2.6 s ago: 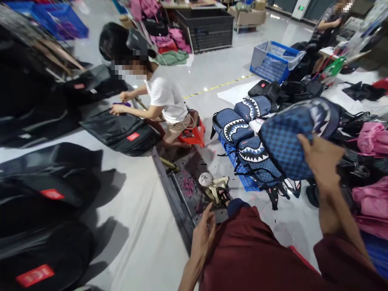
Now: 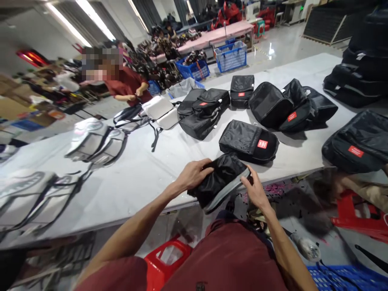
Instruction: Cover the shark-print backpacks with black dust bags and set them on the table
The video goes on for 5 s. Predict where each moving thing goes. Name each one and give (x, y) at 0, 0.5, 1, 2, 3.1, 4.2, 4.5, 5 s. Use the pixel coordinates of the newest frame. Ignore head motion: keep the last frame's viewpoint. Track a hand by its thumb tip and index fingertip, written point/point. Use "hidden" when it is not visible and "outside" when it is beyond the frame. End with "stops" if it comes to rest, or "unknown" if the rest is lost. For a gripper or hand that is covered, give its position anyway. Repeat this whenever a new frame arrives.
white shark backpack with black lining: (219, 181) (197, 168) (182, 171) (185, 176) (199, 175) (199, 177) (204, 189) (257, 238)
left hand: (212, 169)/(213, 169) (194, 152)/(195, 151) (179, 162)/(182, 162) (180, 169)/(182, 169) (208, 166)/(207, 162) (220, 160)/(223, 154) (212, 192)/(213, 166) (253, 226)/(272, 216)
right hand: (242, 177)/(246, 166) (223, 167)/(228, 161) (219, 179)/(224, 176) (226, 189)/(223, 181) (228, 190)/(230, 186) (225, 184)/(215, 169) (233, 187)/(225, 183) (285, 267)/(282, 259)

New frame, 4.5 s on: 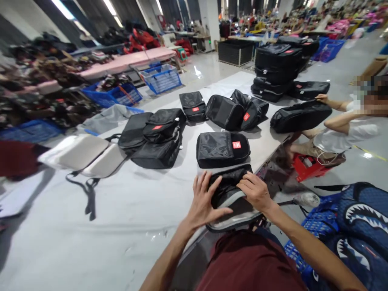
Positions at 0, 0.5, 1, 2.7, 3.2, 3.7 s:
white shark backpack with black lining: (233, 196) (286, 213) (308, 207) (294, 196) (283, 201) (289, 210)
left hand: (228, 204)/(220, 177) (275, 209)/(285, 189) (309, 182)/(305, 186) (288, 173)/(281, 174) unknown
right hand: (243, 188)/(234, 189) (312, 219)/(306, 217) (332, 196)/(330, 208) (329, 193)/(322, 207) (312, 185)/(314, 198) (317, 221)/(332, 212)

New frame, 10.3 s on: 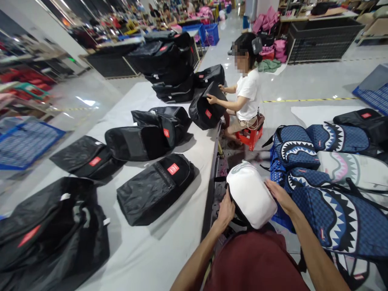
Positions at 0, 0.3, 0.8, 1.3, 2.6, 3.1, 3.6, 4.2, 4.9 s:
white shark backpack with black lining: (250, 196) (250, 195) (278, 177) outside (301, 168) stops
black bag with red label: (156, 188) (156, 188) (156, 188) (156, 188) (156, 188) (163, 194) (163, 234) (148, 234) (175, 247)
left hand: (234, 202)/(228, 186) (239, 204)/(231, 185) (245, 201)/(235, 174) (223, 204)/(215, 194) (174, 186)/(178, 191) (174, 197)/(173, 198) (126, 241)/(136, 239) (172, 258)/(172, 240) (208, 245)/(201, 220)
right hand: (265, 184)/(264, 181) (256, 191)/(258, 193) (327, 154)/(316, 168) outside unknown

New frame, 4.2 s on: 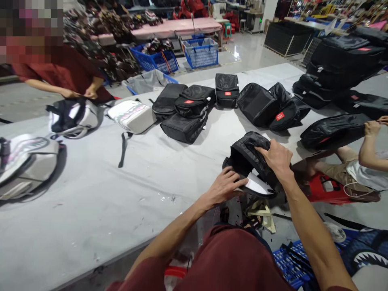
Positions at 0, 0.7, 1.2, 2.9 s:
black bag with red label: (253, 163) (252, 187) (282, 210) (329, 222)
left hand: (243, 188)/(248, 180) (243, 207)/(254, 190) (255, 224)/(263, 226) (334, 204)/(311, 203)
right hand: (255, 147)/(268, 148) (249, 177)/(254, 154) (298, 221)/(300, 208) (334, 207)/(328, 220)

